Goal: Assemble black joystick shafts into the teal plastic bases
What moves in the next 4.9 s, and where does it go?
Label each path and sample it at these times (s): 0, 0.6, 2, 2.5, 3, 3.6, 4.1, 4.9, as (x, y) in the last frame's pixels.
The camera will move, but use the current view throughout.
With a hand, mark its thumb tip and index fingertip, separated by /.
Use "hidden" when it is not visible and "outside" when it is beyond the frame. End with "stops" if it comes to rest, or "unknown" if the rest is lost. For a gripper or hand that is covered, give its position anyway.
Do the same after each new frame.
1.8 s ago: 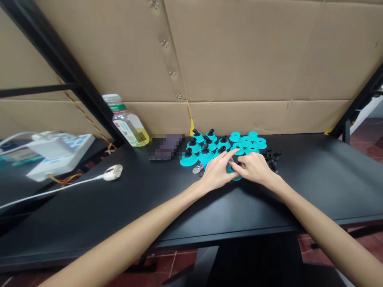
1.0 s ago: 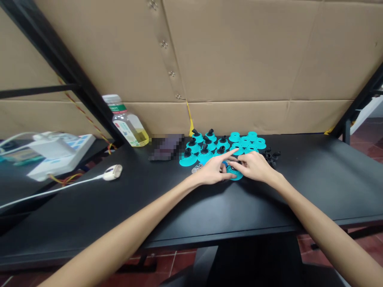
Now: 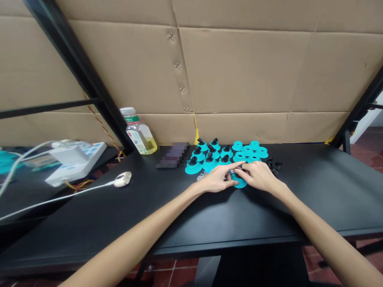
teal plastic base: (239, 181) (239, 180) (240, 181) (242, 176) (237, 135) (225, 148) stops
black joystick shaft: (240, 170) (240, 170) (241, 169) (243, 168) (242, 131) (226, 141) stops
teal plastic base: hidden hidden hidden hidden (239, 159) (239, 159) (239, 159) (244, 173)
left hand: (240, 184)/(243, 162) (243, 184)/(242, 158) (242, 184)/(242, 162) (243, 181)/(241, 154) (242, 185)/(244, 183) (242, 188)/(245, 187) (242, 188)/(244, 189) (203, 171)/(206, 173)
right hand: (237, 169)/(244, 177) (236, 169)/(245, 177) (238, 170)/(247, 177) (242, 166)/(252, 175) (237, 131)/(243, 138) (221, 138)/(231, 144) (236, 147)/(238, 146) (244, 173)/(249, 174)

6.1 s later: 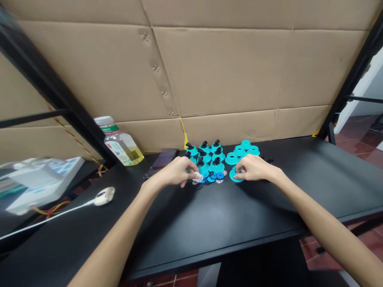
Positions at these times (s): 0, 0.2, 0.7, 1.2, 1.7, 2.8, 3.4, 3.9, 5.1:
teal plastic base: (236, 175) (236, 175) (236, 177) (236, 178) (236, 178) (236, 178) (236, 178) (236, 177) (227, 167)
perforated metal disc: (198, 177) (201, 177) (206, 162) (224, 167) (225, 166) (226, 165) (235, 172) (236, 171) (227, 166)
left hand: (203, 177)/(198, 180) (203, 174)/(199, 177) (210, 161)/(204, 166) (226, 167)/(227, 172) (226, 168)/(227, 164) (222, 173)/(226, 158) (220, 168)/(222, 167) (219, 170)/(222, 169) (231, 172)/(227, 157)
right hand: (237, 178)/(245, 179) (236, 178)/(245, 178) (235, 174)/(244, 178) (227, 166)/(227, 168) (224, 166)/(227, 171) (226, 167)/(227, 165) (235, 174)/(238, 173) (236, 175)/(237, 172) (234, 157)/(232, 155)

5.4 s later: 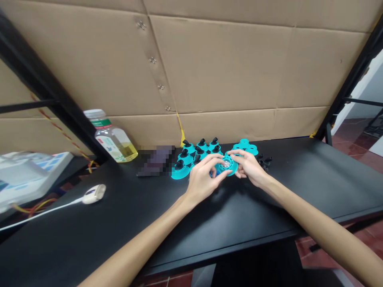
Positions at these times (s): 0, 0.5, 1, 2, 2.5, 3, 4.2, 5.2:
teal plastic base: (227, 166) (228, 165) (228, 166) (230, 173) (233, 179) (233, 179) stops
perforated metal disc: (227, 164) (227, 163) (227, 165) (230, 171) (232, 176) (233, 175) stops
small blue disc: hidden hidden hidden hidden hidden (200, 175) (199, 176) (218, 173)
left hand: (230, 170)/(225, 167) (230, 171)/(226, 167) (230, 171)/(226, 167) (232, 177)/(232, 174) (233, 181)/(232, 167) (202, 175)/(203, 174) (200, 175)/(201, 178) (217, 173)/(218, 176)
right hand: (229, 155)/(228, 155) (230, 154)/(228, 153) (230, 154)/(228, 154) (234, 154)/(233, 157) (239, 171)/(235, 172) (238, 172)/(237, 174) (238, 166)/(239, 169) (237, 165)/(240, 170)

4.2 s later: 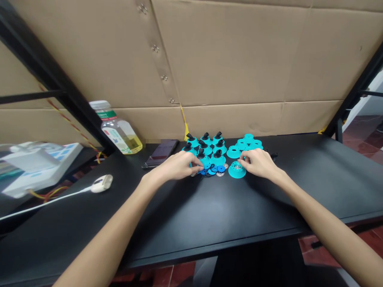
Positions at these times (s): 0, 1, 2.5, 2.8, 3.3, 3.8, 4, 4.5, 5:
small blue disc: (202, 170) (222, 167) (222, 160) (222, 159) (224, 160) (228, 166) (223, 167) (222, 168) (230, 152)
black rubber ring: hidden hidden hidden hidden hidden hidden (219, 155) (208, 150) (210, 151)
left hand: (203, 169)/(204, 172) (220, 167)/(221, 170) (221, 156)/(224, 162) (221, 156)/(225, 163) (222, 157)/(226, 162) (222, 157)/(226, 160) (221, 156)/(223, 158) (207, 150)/(210, 152) (209, 151)/(211, 152)
right hand: (241, 160)/(242, 164) (240, 160)/(244, 165) (226, 159)/(227, 163) (226, 159)/(227, 163) (225, 160)/(224, 165) (231, 155)/(231, 160) (231, 159)/(230, 162) (227, 169)/(225, 170) (233, 153)/(230, 156)

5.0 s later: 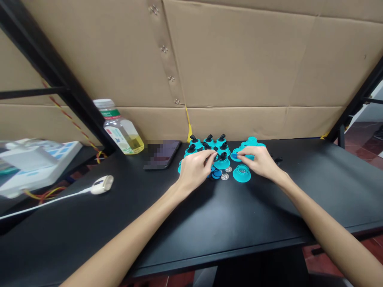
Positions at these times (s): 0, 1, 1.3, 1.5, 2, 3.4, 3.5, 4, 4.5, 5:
small blue disc: (236, 155) (242, 168) stops
black rubber ring: (215, 154) (220, 159) (220, 158) (221, 159) (222, 159) (229, 160) (231, 160) (232, 162) (242, 157) (242, 166)
left hand: (215, 154)/(217, 155) (218, 158)/(220, 160) (219, 158)/(220, 160) (220, 159)/(220, 160) (220, 159)/(221, 160) (227, 161)/(229, 163) (228, 162)/(230, 162) (230, 162)/(232, 165) (241, 155)/(244, 161) (239, 172)/(238, 163)
right hand: (239, 156)/(235, 159) (246, 165)/(243, 169) (245, 167)/(243, 169) (244, 168)/(242, 169) (246, 168)/(240, 165) (247, 168)/(242, 165) (247, 168)/(243, 165) (243, 166)/(242, 164) (243, 157)/(243, 161) (245, 163)/(244, 165)

